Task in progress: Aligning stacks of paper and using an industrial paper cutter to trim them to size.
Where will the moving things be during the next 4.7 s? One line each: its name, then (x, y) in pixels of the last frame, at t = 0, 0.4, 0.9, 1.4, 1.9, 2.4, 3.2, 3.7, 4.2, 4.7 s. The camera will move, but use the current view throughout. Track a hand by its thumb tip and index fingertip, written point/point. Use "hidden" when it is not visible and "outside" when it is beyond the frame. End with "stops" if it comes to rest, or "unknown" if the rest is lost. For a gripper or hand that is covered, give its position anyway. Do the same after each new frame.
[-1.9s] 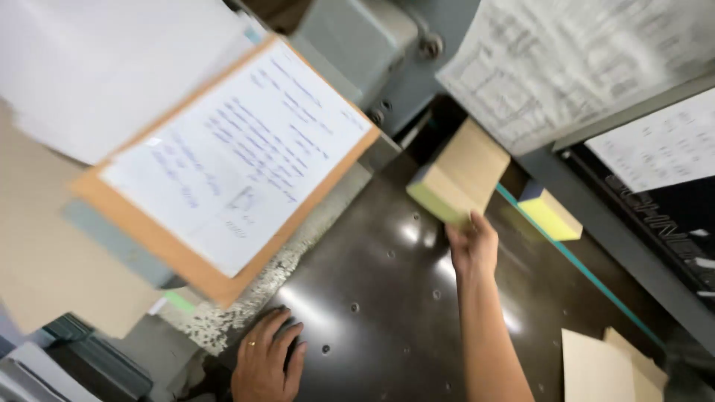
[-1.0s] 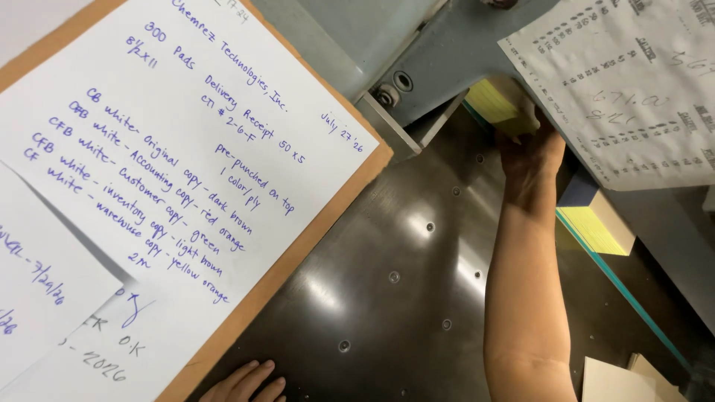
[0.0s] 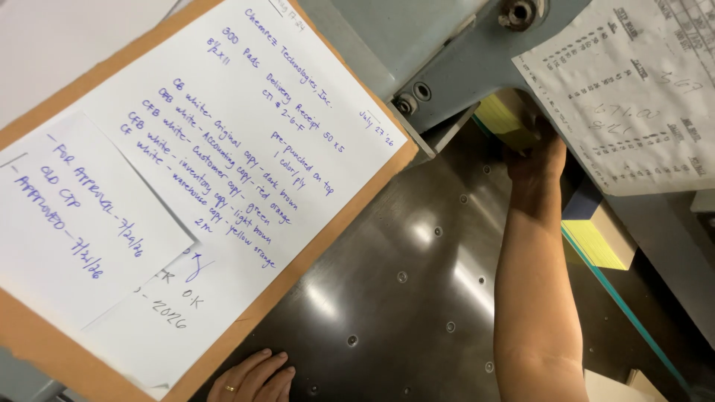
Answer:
yellow-edged paper stack with tan cover: (509, 118) (508, 138) (483, 306) outside outside outside (577, 357) hidden hidden hidden
left hand: (291, 376)/(286, 369) (288, 386)/(287, 379) outside outside outside outside/(521, 401) (533, 321)/(545, 290) (518, 246)/(514, 232) (528, 251)/(524, 235) (543, 256)/(540, 244)
right hand: (556, 111)/(540, 110) (563, 147)/(540, 143) (492, 368)/(490, 350) outside outside outside (577, 380)/(592, 372) (598, 367)/(593, 363) (568, 324)/(568, 320) (555, 318)/(557, 313)

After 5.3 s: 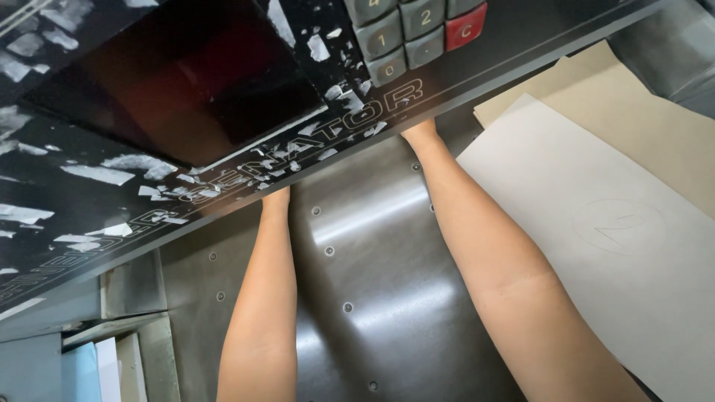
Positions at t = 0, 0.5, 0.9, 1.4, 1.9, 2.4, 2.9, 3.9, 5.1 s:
long gray cardboard sheet: (614, 232) (614, 232) (614, 232) (543, 245) (578, 343) (558, 348) (431, 294) (378, 120) hidden
left hand: (284, 149)/(277, 140) (300, 155)/(279, 147) (480, 192)/(454, 151) (479, 186)/(470, 175) (419, 352)/(406, 344) (400, 398)/(389, 373) (321, 358)/(318, 333) (245, 159)/(248, 154) (290, 110)/(304, 96)
right hand: (388, 100)/(396, 88) (425, 146)/(446, 119) outside outside outside outside (590, 339)/(586, 290) (444, 69)/(436, 57) (380, 80)/(377, 80)

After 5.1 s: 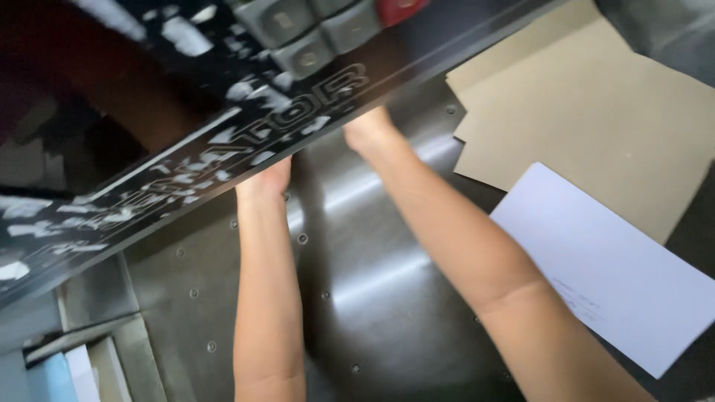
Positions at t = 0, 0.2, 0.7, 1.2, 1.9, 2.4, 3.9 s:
left hand: (233, 117)/(250, 98) (239, 89)/(249, 81) (284, 156)/(279, 154) outside outside outside outside
right hand: (342, 72)/(338, 73) (324, 65)/(320, 68) (462, 389)/(439, 334) outside/(602, 380) (704, 363)/(630, 305) (707, 382)/(638, 311) (682, 360)/(636, 306)

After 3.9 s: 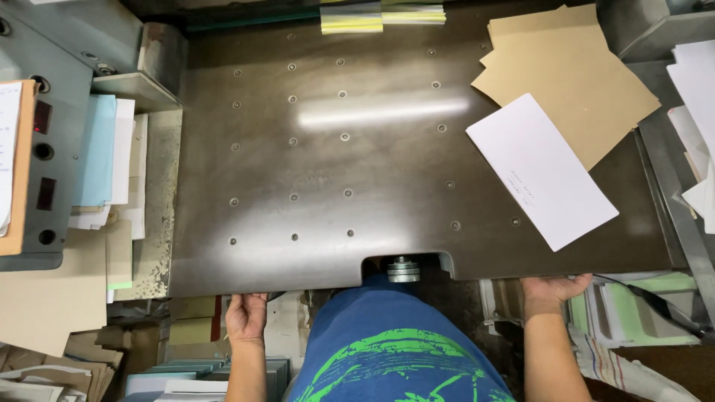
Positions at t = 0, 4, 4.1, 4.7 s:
bunch of paper trimmings: (382, 17) hidden (300, 331) hidden
left hand: (233, 286)/(237, 271) (337, 290)/(316, 281) outside outside

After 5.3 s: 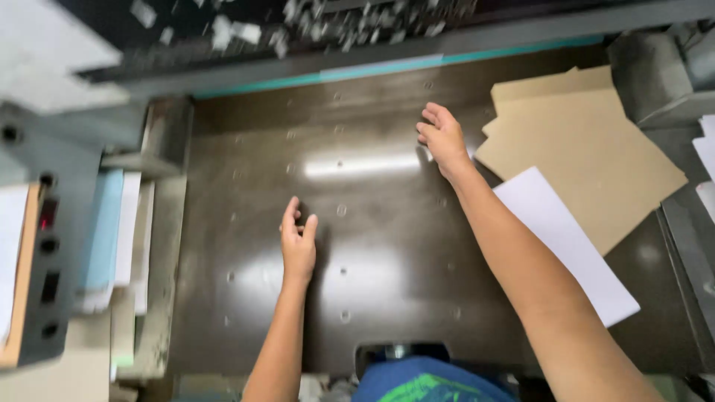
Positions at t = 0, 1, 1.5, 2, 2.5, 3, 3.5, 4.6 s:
yellow-edged paper stack with tan cover: (411, 63) (418, 91) (400, 137) (379, 188) (356, 243) stops
yellow-edged paper stack with tan cover: (351, 71) (351, 95) (336, 168) (319, 249) (301, 337) (301, 337) (277, 272) (345, 358)
long gray cardboard sheet: hidden (390, 84) (336, 169) (367, 243) (329, 252) (502, 202) (583, 233) (583, 233)
left hand: (315, 216)/(295, 197) (321, 116)/(319, 103) (314, 276)/(301, 262) (314, 362)/(305, 335) (207, 342)/(214, 323) (198, 222)/(204, 205) (194, 215)/(243, 228) (277, 377)/(287, 340)
right hand: (422, 122)/(427, 102) (439, 102)/(441, 79) unknown

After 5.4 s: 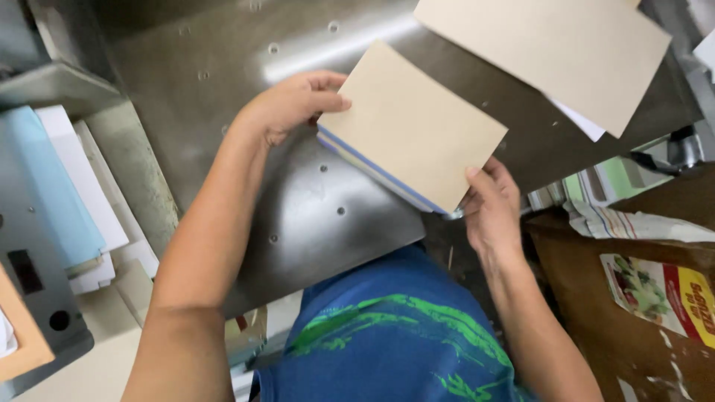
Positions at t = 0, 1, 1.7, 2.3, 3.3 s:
yellow-edged paper stack with tan cover: (374, 176) (373, 162) (406, 166) hidden (511, 172)
yellow-edged paper stack with tan cover: (413, 126) (425, 130) (416, 125) (419, 118) (464, 120)
left hand: (347, 102)/(359, 88) (326, 129)/(339, 103) (341, 126)/(345, 110) (347, 129)/(352, 110) (395, 90)/(389, 91)
right hand: (472, 169)/(465, 155) (476, 164)/(473, 157) (488, 164)/(485, 155) (499, 167)/(494, 155) (508, 176)/(501, 162)

